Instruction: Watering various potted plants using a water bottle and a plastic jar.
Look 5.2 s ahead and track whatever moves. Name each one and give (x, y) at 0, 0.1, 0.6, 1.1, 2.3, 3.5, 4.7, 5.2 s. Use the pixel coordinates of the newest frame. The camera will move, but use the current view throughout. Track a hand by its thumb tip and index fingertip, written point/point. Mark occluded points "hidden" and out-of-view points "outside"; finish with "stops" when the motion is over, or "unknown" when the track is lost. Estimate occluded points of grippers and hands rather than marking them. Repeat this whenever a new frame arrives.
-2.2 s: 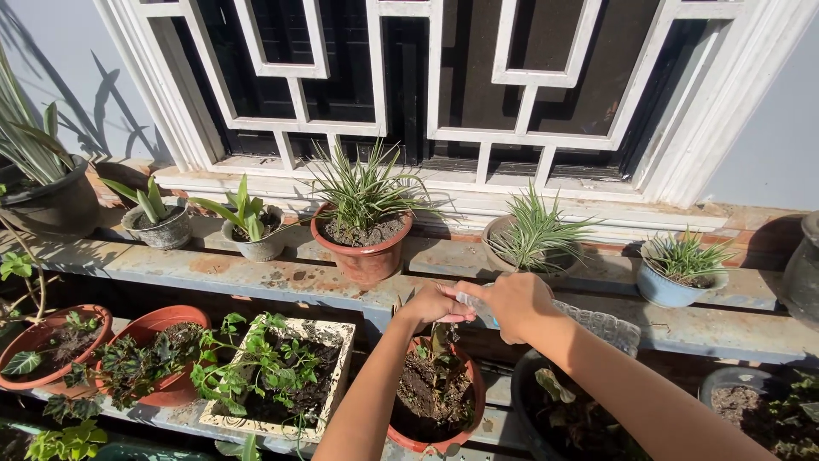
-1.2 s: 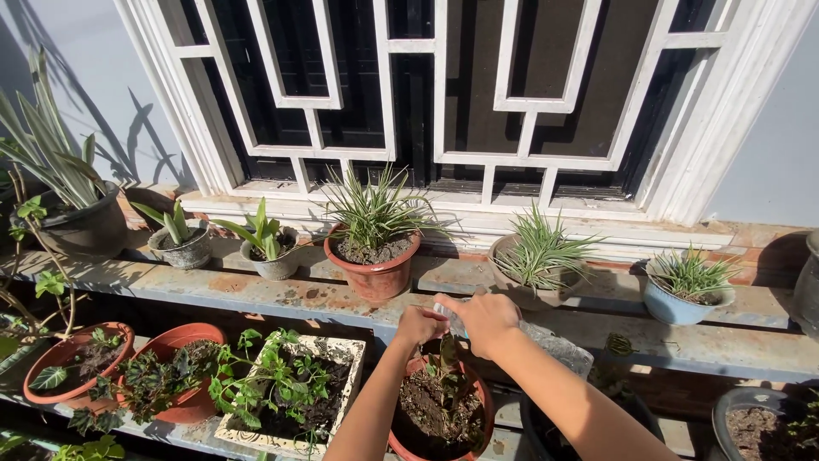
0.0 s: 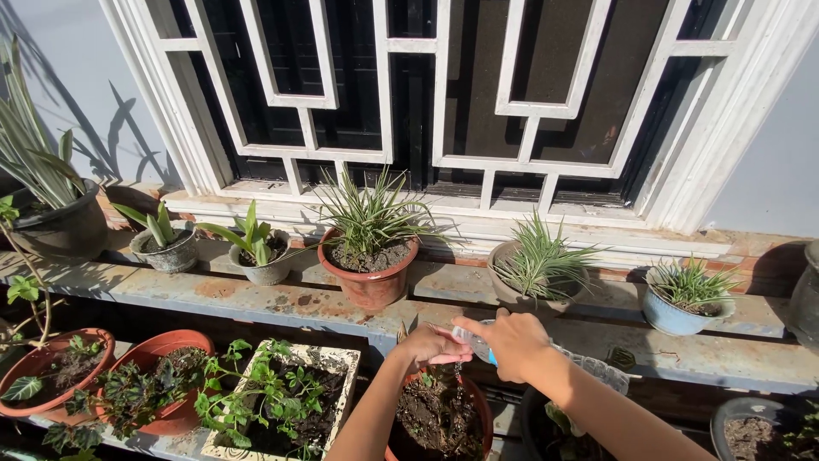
clear plastic water bottle with blue label: (544, 359) (550, 366) (560, 404) (565, 396) (545, 364) (397, 396) hidden hidden
left hand: (464, 348)/(466, 343) (467, 356)/(470, 350) (447, 376)/(449, 373) (435, 383)/(436, 377) (459, 376)/(459, 371) (361, 364)/(374, 360) unknown
right hand: (508, 365)/(456, 319) (519, 374)/(460, 328) (534, 412)/(477, 343) (535, 403)/(503, 349) (509, 372)/(484, 336) (370, 397)/(389, 334) unknown

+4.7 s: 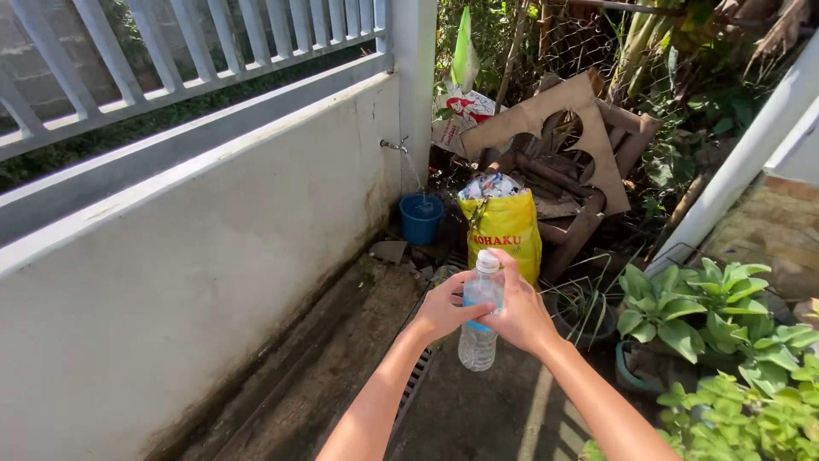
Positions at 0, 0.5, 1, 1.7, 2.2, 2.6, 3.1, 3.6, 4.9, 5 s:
clear plastic water bottle with blue label: (481, 314) (421, 208) (411, 175) (419, 187) (423, 190) (424, 192) (419, 189) (419, 184) (420, 206) (420, 208)
left hand: (490, 311)/(481, 278) (430, 206)/(419, 192) (419, 172)/(409, 165) (425, 182)/(418, 177) (429, 187)/(421, 181) (430, 189)/(421, 184) (427, 184)/(418, 177) (426, 179)/(416, 175) (426, 201)/(417, 196) (426, 205)/(415, 197)
right hand: (472, 315)/(494, 249) (426, 203)/(421, 168) (406, 157)/(411, 154) (426, 172)/(425, 175) (445, 229)/(456, 229) (415, 152)/(415, 145) (422, 175)/(423, 171) (423, 168)/(428, 159) (435, 221)/(440, 216) (433, 226)/(438, 219)

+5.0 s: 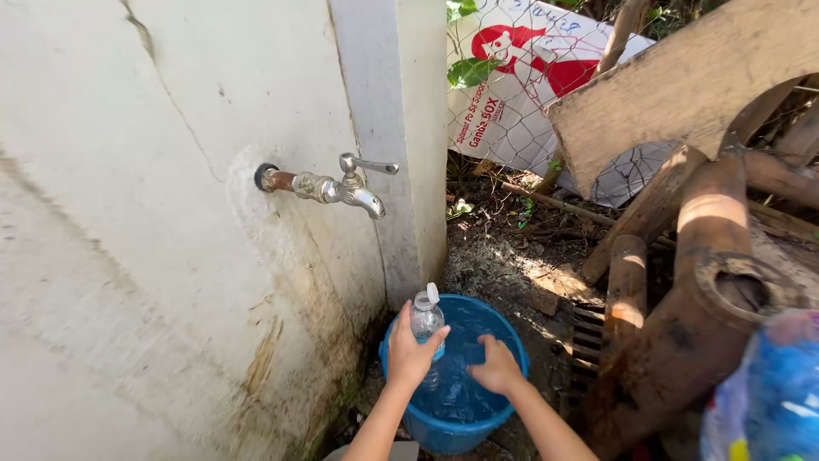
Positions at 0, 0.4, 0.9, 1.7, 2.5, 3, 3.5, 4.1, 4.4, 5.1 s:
clear plastic water bottle with blue label: (429, 338) (419, 315) (442, 311) (457, 345) (457, 345) hidden hidden hidden hidden hidden
clear ribbed plastic jar: hidden hidden (475, 346) (581, 300) hidden hidden hidden hidden hidden hidden
left hand: (446, 330)/(409, 302) (430, 355)/(393, 315) (441, 339)/(433, 305) (499, 298)/(509, 335) unknown
right hand: (469, 369)/(480, 338) (454, 368)/(471, 348) (456, 372)/(463, 373) (641, 317)/(660, 314) unknown

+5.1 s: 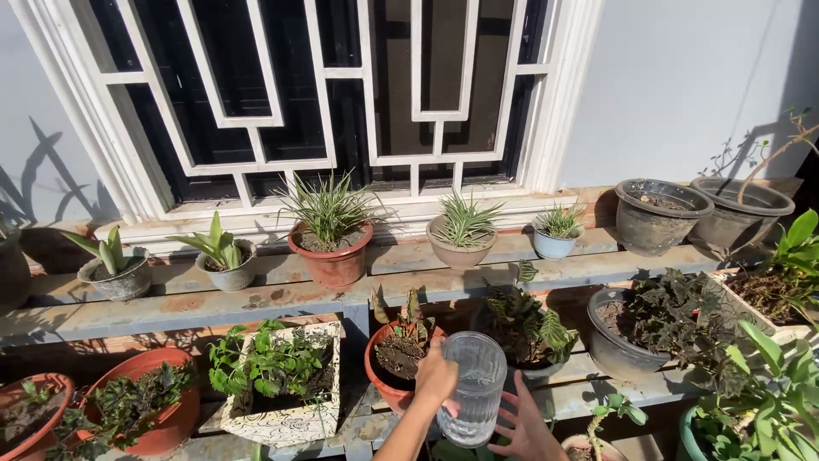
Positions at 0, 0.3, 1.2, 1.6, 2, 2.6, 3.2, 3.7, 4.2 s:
clear ribbed plastic jar: (470, 388) (480, 362) (502, 340) (497, 337) (479, 322) (454, 295) (468, 292) (472, 299) (444, 302)
left hand: (449, 365)/(443, 337) (455, 345)/(444, 323) (438, 312)/(443, 317) (435, 308)/(435, 306) (432, 309)/(434, 313) (399, 277)/(399, 288) (430, 276)/(436, 279) (433, 284)/(437, 286) (396, 287)/(403, 284)
right hand: (521, 368)/(505, 392) (516, 362)/(468, 367) (525, 351)/(487, 349) (522, 344)/(495, 342) (510, 327)/(482, 327) (484, 299)/(452, 305) (502, 295)/(472, 302) (507, 300)/(479, 307) (480, 297)/(454, 305)

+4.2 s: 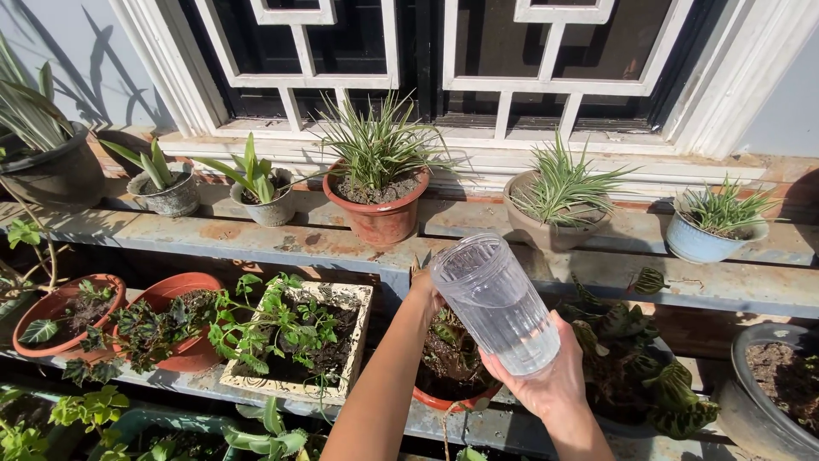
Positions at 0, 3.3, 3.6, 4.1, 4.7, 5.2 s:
clear ribbed plastic jar: (496, 305) (559, 380) (561, 380) (551, 382) (348, 448) outside
small green leafy sprig: hidden (440, 313) (433, 312) (421, 349) outside outside
left hand: (444, 259)/(454, 256) (440, 312)/(439, 314) (434, 310)/(429, 311) (416, 344)/(414, 344) outside outside
right hand: (554, 313)/(511, 312) (577, 394)/(528, 380) (577, 391)/(532, 380) (568, 398)/(510, 388) (383, 459)/outside outside

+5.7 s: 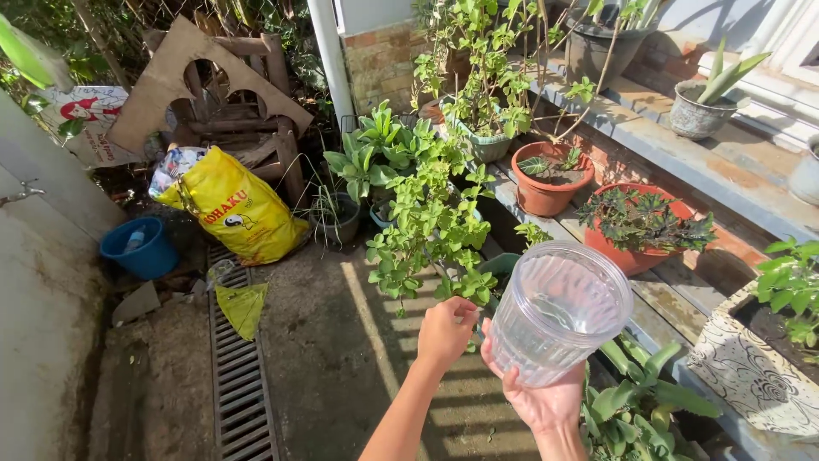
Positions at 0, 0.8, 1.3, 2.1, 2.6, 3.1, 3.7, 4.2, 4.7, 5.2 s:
clear ribbed plastic jar: (555, 314) outside outside hidden hidden hidden hidden hidden hidden hidden
left hand: (475, 314)/(472, 307) outside outside outside outside outside outside outside outside outside
right hand: (577, 330)/(507, 311) outside outside unknown

